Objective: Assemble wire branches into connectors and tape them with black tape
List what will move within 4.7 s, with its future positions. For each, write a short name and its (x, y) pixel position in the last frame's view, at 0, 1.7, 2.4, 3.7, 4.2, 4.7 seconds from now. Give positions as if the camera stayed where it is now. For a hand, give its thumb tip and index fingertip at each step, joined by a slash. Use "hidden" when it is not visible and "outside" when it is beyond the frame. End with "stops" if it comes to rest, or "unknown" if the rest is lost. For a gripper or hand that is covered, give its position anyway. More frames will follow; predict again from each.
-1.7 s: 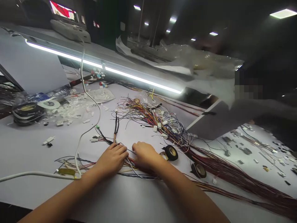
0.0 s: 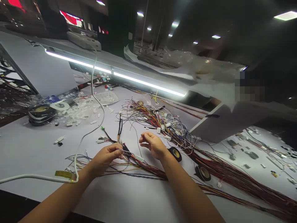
multicolored wire harness with black taped branches: (127, 152) (125, 151) stops
white multi-pin connector: (139, 159) (80, 127) (77, 134) hidden (76, 134) (77, 133)
left hand: (124, 149)/(123, 154) (82, 134)/(86, 128) (81, 138)/(80, 136) unknown
right hand: (144, 133)/(141, 136) (100, 169)/(96, 163) (115, 155)/(112, 151) (222, 36)/(239, 23) (197, 28)/(197, 10) (126, 115)/(120, 110)

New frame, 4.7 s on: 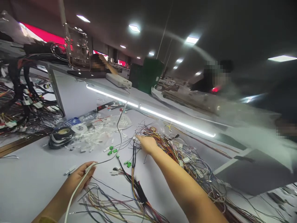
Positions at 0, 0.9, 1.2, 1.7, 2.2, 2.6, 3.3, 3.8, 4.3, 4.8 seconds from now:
multicolored wire harness with black taped branches: (141, 193) (135, 191) (141, 195) (141, 191) (142, 194) (141, 193) (142, 194) (145, 189) (145, 186) (143, 187)
white multi-pin connector: (93, 164) (90, 172) (91, 168) (93, 165) (93, 165) (92, 167) (91, 170) (90, 175) (94, 171) (108, 158)
left hand: (97, 165)/(96, 163) (90, 165)/(96, 163) (93, 167)/(96, 163) (96, 168)/(96, 161) (96, 169)/(96, 161) (95, 169)/(97, 162) (93, 171)/(94, 164) (95, 174)/(97, 165) (100, 171)/(100, 163) (109, 156)/(108, 157)
right hand: (142, 144)/(136, 137) (130, 200)/(124, 202) outside outside outside outside outside/(155, 217) (162, 222)/(157, 207) outside/(157, 211) (140, 207)/(137, 211)

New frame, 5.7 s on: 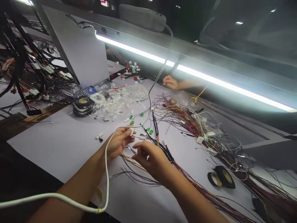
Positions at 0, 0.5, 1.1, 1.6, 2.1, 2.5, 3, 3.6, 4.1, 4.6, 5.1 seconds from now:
white multi-pin connector: (132, 132) (136, 136) (138, 137) (139, 137) (140, 138) (141, 137) (141, 138) (141, 139) (142, 140) (136, 133) (137, 134)
left hand: (133, 130)/(133, 128) (137, 134)/(138, 131) (138, 136)/(139, 131) (139, 136)/(139, 132) (141, 137)/(141, 133) (141, 137)/(141, 133) (143, 140)/(141, 134) (142, 141)/(141, 134) (144, 143)/(142, 137) (137, 135)/(137, 129) (138, 136)/(138, 129)
right hand: (135, 155)/(132, 149) (144, 141)/(142, 140) (146, 141)/(143, 141) (146, 140)/(144, 141) (147, 143)/(146, 145) (147, 143)/(146, 145) (147, 142)/(146, 145) (147, 143)/(146, 145) (145, 144)/(144, 147) (156, 146)/(156, 144) (166, 172)/(165, 174)

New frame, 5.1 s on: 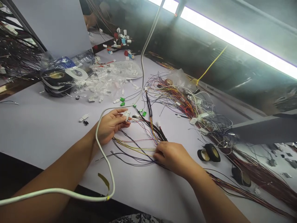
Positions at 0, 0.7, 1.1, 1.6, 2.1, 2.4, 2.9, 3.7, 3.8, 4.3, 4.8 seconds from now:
multicolored wire harness with black taped branches: (161, 136) (156, 130) (155, 135) (156, 132) (156, 134) (156, 133) (156, 133) (160, 134) (160, 134) (161, 134) (162, 131)
white multi-pin connector: (127, 115) (127, 117) (130, 118) (131, 118) (131, 120) (133, 121) (133, 121) (133, 120) (132, 120) (129, 118) (123, 110)
left hand: (128, 117)/(128, 110) (127, 118)/(128, 111) (130, 119)/(131, 113) (131, 120)/(132, 115) (131, 120)/(136, 117) (132, 120)/(137, 117) (132, 120)/(136, 117) (132, 122)/(134, 116) (132, 122)/(134, 116) (131, 120)/(132, 115) (125, 114)/(124, 106)
right hand: (158, 152)/(157, 154) (144, 137)/(140, 134) (139, 121)/(137, 123) (139, 121)/(139, 123) (139, 121)/(137, 125) (140, 122)/(138, 125) (140, 122)/(138, 126) (137, 124)/(135, 125) (136, 123)/(134, 126) (134, 122)/(132, 125) (134, 124)/(131, 120)

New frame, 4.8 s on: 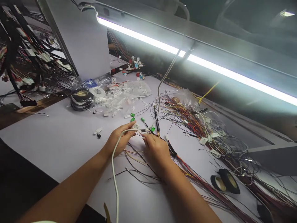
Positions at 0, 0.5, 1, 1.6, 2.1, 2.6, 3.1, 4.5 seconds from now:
white multi-pin connector: (135, 127) (131, 130) (131, 130) (133, 130) (134, 131) (133, 131) (136, 133) (139, 136)
left hand: (137, 131)/(136, 122) (131, 132)/(133, 126) (135, 132)/(135, 126) (135, 131)/(136, 126) (135, 132)/(136, 127) (134, 131)/(136, 125) (136, 133)/(138, 129) (141, 138)/(141, 130)
right hand: (144, 140)/(141, 137) (154, 153)/(151, 151) (159, 159)/(155, 149) (202, 156)/(196, 140) (178, 194)/(173, 185) (174, 146)/(168, 142) (143, 136)/(140, 136) (143, 139)/(141, 140)

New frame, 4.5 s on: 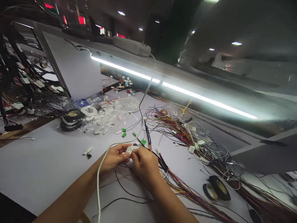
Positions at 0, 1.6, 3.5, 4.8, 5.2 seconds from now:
white multi-pin connector: (130, 151) (122, 147) (120, 151) (123, 147) (125, 147)
left hand: (132, 153)/(133, 145) (130, 150)/(127, 142) (124, 145)/(127, 146) (128, 149)/(127, 143) (128, 149)/(128, 142)
right hand: (134, 154)/(133, 155) (136, 171)/(134, 159) unknown

